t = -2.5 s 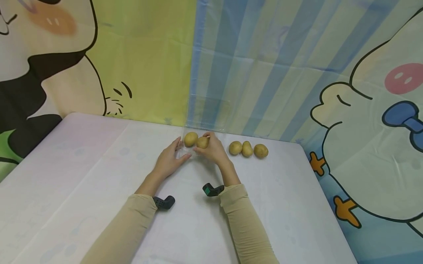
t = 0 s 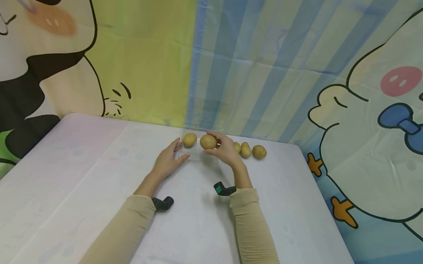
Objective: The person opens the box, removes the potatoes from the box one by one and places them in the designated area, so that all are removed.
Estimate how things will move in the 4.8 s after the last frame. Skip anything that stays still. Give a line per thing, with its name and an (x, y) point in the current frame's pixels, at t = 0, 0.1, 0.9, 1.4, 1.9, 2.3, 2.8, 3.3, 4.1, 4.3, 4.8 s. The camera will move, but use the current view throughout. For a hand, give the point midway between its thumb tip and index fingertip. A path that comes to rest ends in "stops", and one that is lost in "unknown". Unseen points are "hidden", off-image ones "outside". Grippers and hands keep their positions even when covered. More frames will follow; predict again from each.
round yellow-brown potato: (208, 142) (210, 141) (224, 139) (232, 138) (237, 140) (240, 142) (242, 147) (240, 154) (237, 162) stops
right hand: (203, 141) (204, 141) (220, 138) (228, 138) (233, 139) (237, 142) (239, 147) (238, 155) (237, 162) stops

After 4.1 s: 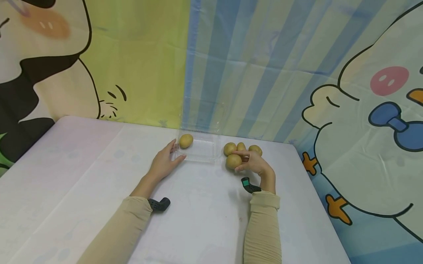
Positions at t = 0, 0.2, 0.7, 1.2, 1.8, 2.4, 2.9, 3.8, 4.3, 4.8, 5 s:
right hand: (233, 162) (232, 162) (232, 164) (232, 163) (233, 163) (234, 164) (235, 163) (235, 163) (237, 160) (236, 153) (232, 146)

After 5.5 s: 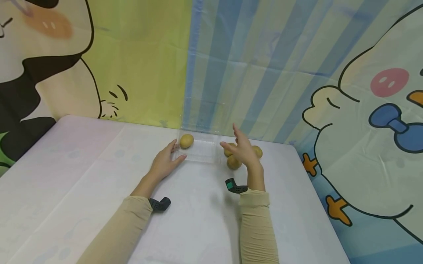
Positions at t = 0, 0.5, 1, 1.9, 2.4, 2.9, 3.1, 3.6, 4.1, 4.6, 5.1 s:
right hand: (225, 132) (217, 131) (204, 134) (193, 136) (190, 138) (187, 140) (186, 141) (186, 142) stops

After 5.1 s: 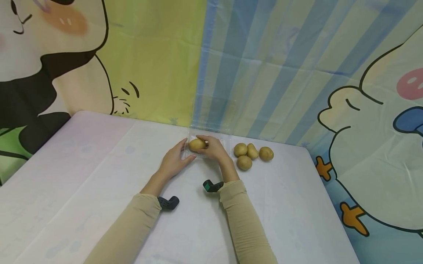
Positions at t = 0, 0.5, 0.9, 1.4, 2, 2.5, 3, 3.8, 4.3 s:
oval yellow potato: (197, 145) (197, 145) (197, 146) (198, 143) (199, 141) (197, 139) stops

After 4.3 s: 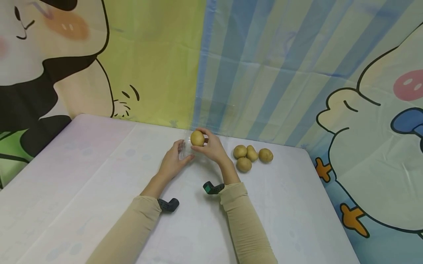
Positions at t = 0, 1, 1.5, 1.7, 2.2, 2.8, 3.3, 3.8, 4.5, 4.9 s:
oval yellow potato: (198, 139) (199, 137) (202, 137) (204, 138) (208, 137) (214, 137) (219, 138) (224, 139) (236, 141) (243, 142)
right hand: (191, 138) (193, 136) (196, 136) (197, 136) (202, 137) (208, 136) (213, 137) (218, 138) (231, 140) (237, 142)

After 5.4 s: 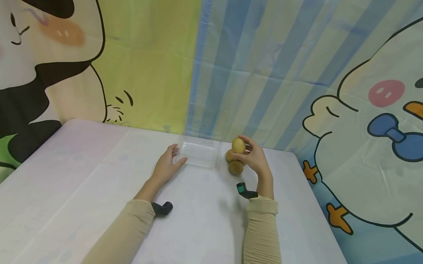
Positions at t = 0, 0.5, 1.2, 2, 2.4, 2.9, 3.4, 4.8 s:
oval yellow potato: (239, 146) (244, 148) (248, 152) (250, 160) (250, 163) (250, 165) stops
right hand: (233, 145) (241, 147) (244, 151) (247, 160) (248, 162) (248, 165) stops

